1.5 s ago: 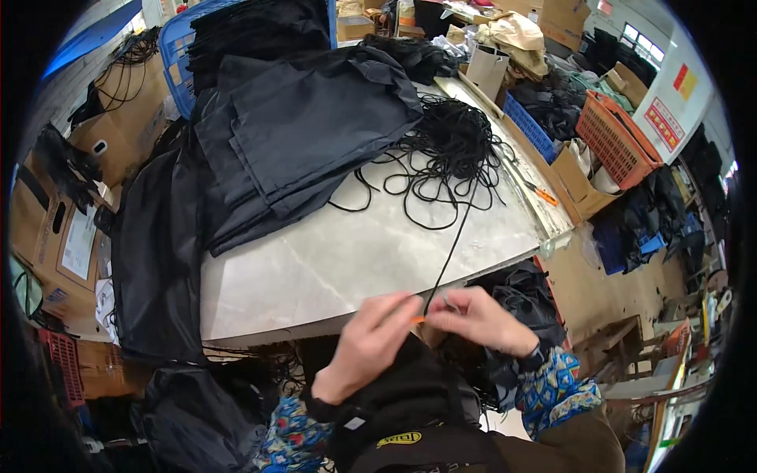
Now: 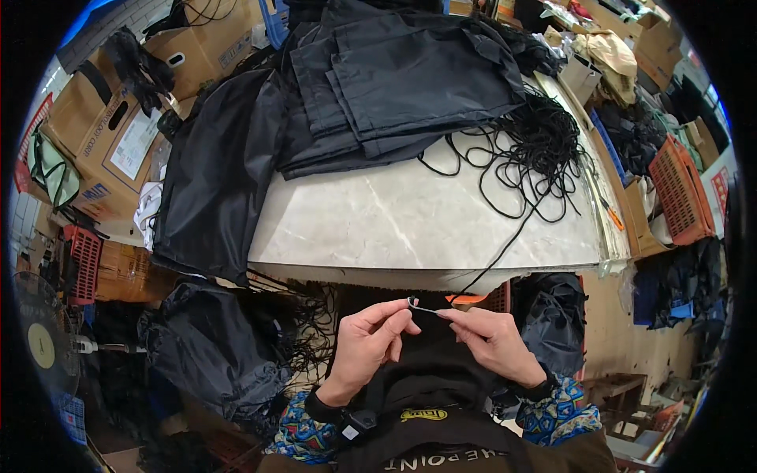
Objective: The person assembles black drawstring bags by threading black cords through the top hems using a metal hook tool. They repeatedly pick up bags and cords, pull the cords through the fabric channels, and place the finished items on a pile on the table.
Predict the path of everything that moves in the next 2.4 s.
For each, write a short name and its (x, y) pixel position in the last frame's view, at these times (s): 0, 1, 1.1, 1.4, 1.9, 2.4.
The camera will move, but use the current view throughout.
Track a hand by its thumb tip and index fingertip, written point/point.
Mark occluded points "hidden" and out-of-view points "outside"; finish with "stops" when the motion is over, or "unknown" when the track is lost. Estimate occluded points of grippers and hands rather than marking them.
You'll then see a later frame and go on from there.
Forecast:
black fabric bag: (423, 78) (417, 72) (417, 71) (424, 136) (416, 182) (413, 186)
metal hook threading tool: (428, 311) (427, 338) (430, 332) (461, 250) (445, 261) (446, 304)
black drawstring cord: (502, 253) (537, 221) (536, 220) (539, 224) (543, 238) (541, 240)
left hand: (406, 312)/(414, 305) (354, 126)/(346, 130) (354, 127)/(346, 129) (392, 201)/(387, 213) (421, 275)/(430, 277) (422, 276)/(424, 278)
right hand: (456, 332)/(442, 312) (454, 324)/(448, 326) (455, 320)/(450, 326) (467, 275)/(464, 273) (453, 283)/(455, 277) (459, 320)/(460, 310)

